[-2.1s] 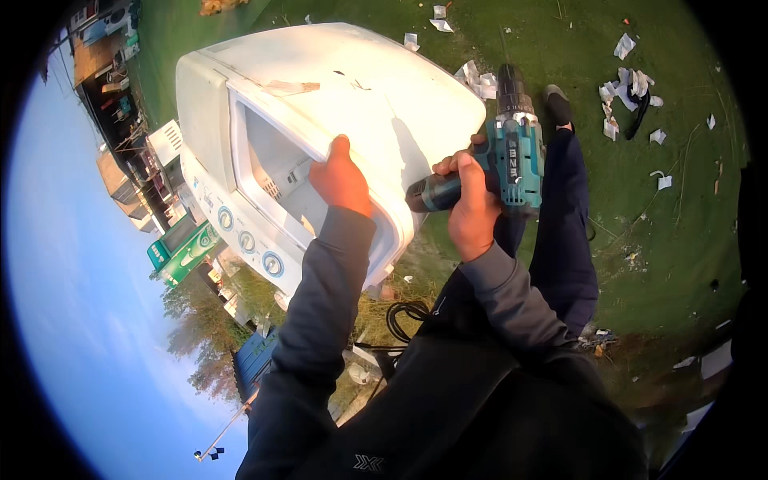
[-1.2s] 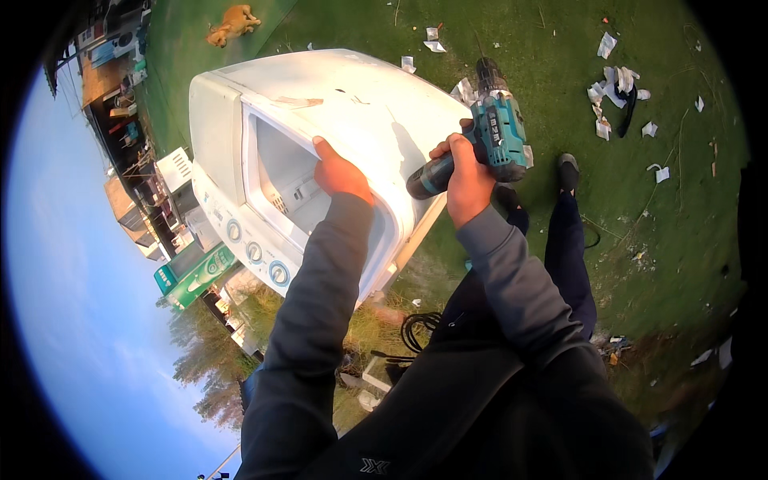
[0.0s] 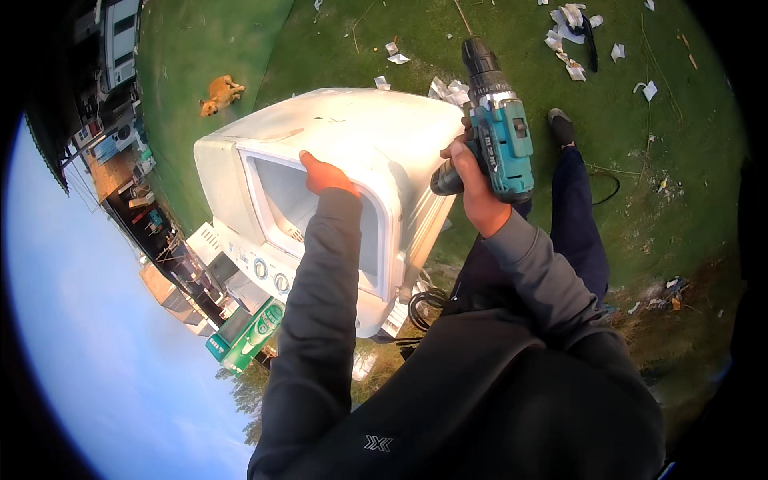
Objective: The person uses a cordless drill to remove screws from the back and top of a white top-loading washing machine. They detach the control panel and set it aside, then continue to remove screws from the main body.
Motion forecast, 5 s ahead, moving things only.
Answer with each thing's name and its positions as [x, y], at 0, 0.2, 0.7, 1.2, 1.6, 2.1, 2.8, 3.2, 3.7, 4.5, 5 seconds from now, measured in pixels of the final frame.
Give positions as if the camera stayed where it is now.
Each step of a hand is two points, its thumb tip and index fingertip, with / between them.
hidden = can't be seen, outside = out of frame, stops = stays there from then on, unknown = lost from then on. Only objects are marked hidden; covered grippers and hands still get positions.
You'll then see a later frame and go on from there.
teal cordless drill: [497, 134] [499, 140] [468, 79] [425, 101] [439, 81] [456, 99] [432, 111] [435, 92] [475, 111] [511, 220] [509, 182]
left hand: [302, 153]/[321, 153] [311, 157]/[329, 156] [319, 160]/[337, 153] [322, 166]/[340, 164] [321, 167]/[339, 162] [322, 162]/[343, 151] [319, 176]/[337, 176] [348, 178]/[364, 178] [341, 176]/[354, 179] [347, 214]/[364, 204] [358, 216]/[373, 208]
right hand: [458, 150]/[455, 135] [459, 147]/[461, 127] [430, 94]/[426, 83] [396, 118]/[396, 110] [405, 100]/[403, 90] [425, 114]/[423, 102] [400, 127]/[401, 114] [406, 108]/[405, 97] [443, 123]/[442, 111] [489, 225]/[484, 214] [487, 183]/[480, 171]

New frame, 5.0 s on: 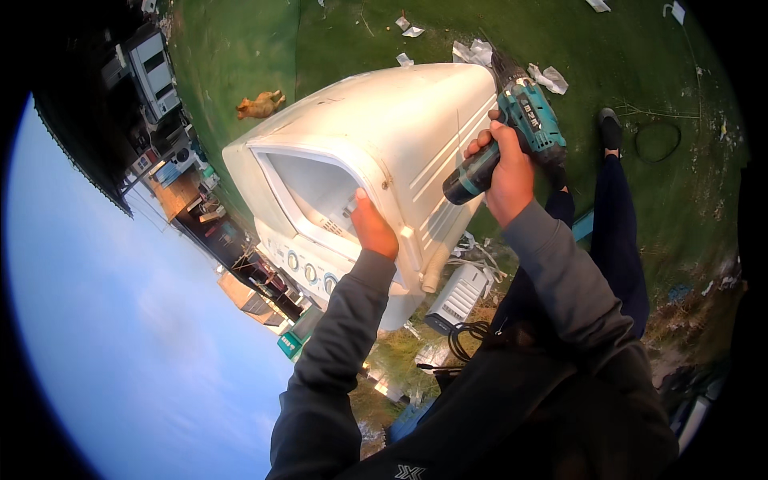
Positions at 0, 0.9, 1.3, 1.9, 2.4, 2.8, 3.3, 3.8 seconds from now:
teal cordless drill: [528, 120] [496, 159] [546, 223] [553, 230] [566, 211] [537, 190] [503, 181] [491, 201]
small metal screw: hidden hidden hidden hidden hidden [457, 275] [457, 279] [429, 292]
left hand: [357, 190]/[380, 181] [350, 190]/[373, 174] [341, 222]/[346, 202] [344, 283]/[349, 278] [467, 242]/[468, 238] [451, 282]/[451, 274] [453, 292]/[449, 281] [442, 292]/[429, 283]
right hand: [496, 125]/[488, 114] [482, 192]/[471, 175] [547, 251]/[533, 241] [557, 254]/[545, 247] [572, 242]/[561, 240] [556, 216]/[544, 221] [527, 195]/[516, 208] [514, 214]/[503, 231]

